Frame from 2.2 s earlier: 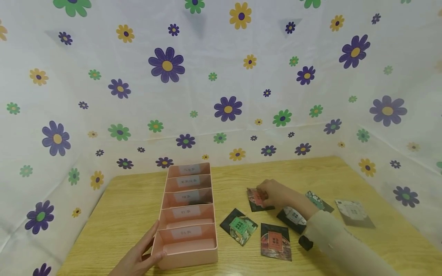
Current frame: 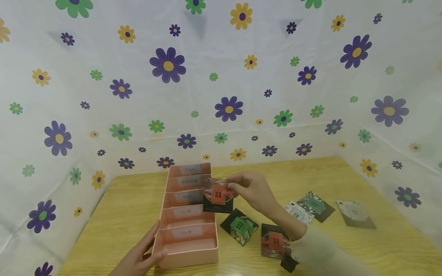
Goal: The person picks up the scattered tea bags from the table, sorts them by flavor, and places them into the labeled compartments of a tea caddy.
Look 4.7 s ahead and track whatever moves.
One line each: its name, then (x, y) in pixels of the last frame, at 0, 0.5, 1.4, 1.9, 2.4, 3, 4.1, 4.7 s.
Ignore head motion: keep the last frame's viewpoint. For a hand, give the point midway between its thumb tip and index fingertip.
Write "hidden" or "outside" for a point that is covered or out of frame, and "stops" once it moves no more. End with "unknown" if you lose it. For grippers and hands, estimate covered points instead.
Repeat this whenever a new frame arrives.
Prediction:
red and black tea bag: (218, 195) (200, 207) (193, 224) (194, 223) (197, 223) stops
right hand: (228, 182) (210, 196) (206, 220) (207, 222) (209, 219) (232, 197) (305, 191) (312, 199)

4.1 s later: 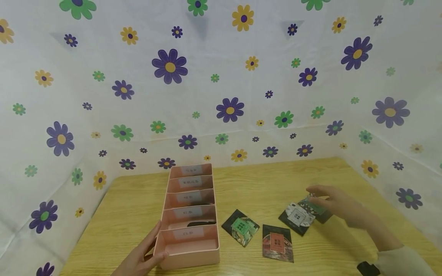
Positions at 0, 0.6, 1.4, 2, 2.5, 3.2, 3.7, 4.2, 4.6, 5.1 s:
teal and black tea bag: (316, 208) (315, 207) (310, 198) (310, 196) (311, 193) (311, 187) (303, 183) (289, 183) (272, 186) (238, 180)
right hand: (306, 192) (313, 200) (309, 194) (309, 190) (310, 189) (313, 177) (306, 173) (292, 173) (275, 174) (244, 168)

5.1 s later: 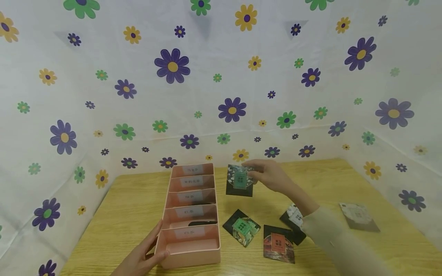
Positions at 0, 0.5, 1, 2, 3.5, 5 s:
teal and black tea bag: (240, 180) (210, 171) (200, 185) hidden hidden hidden
right hand: (245, 169) (218, 162) (208, 180) (213, 187) (300, 179) (352, 206)

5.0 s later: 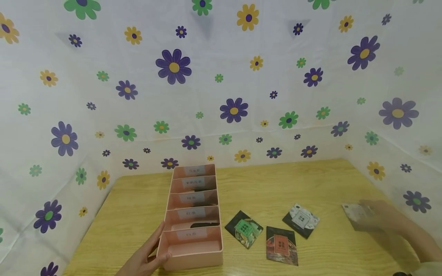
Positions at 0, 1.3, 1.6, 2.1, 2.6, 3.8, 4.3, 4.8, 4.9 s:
white and black tea bag: (359, 216) (358, 213) (354, 208) (338, 201) (323, 198) (254, 212) (225, 218) (201, 232) (199, 240)
right hand: (355, 207) (356, 197) (353, 193) (341, 188) (325, 186) (257, 198) (230, 202) (210, 225) (209, 232)

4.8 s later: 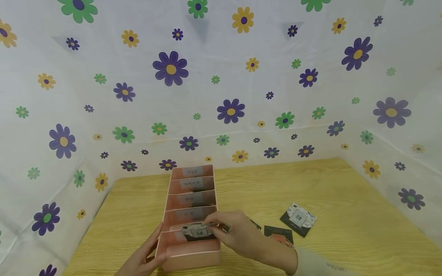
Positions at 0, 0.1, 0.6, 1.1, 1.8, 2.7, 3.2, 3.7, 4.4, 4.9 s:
white and black tea bag: (199, 232) (197, 239) (198, 250) (198, 247) (203, 247) stops
white and black tea bag: (298, 219) (298, 219) (298, 219) (298, 219) (298, 219) (297, 218) (295, 218) (293, 213) (282, 205) (284, 204)
right hand: (208, 224) (207, 232) (211, 250) (215, 248) (242, 213) (298, 213) (296, 218) (294, 213) (284, 203) (284, 195)

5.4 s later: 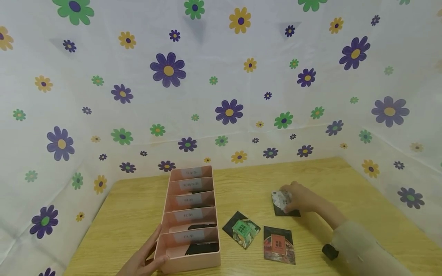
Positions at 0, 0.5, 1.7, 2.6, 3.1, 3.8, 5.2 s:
white and black tea bag: (284, 202) (283, 200) (247, 207) (199, 239) (195, 250) (197, 247) (202, 246)
right hand: (281, 199) (282, 190) (253, 194) (209, 232) (206, 252) (209, 244) (247, 227)

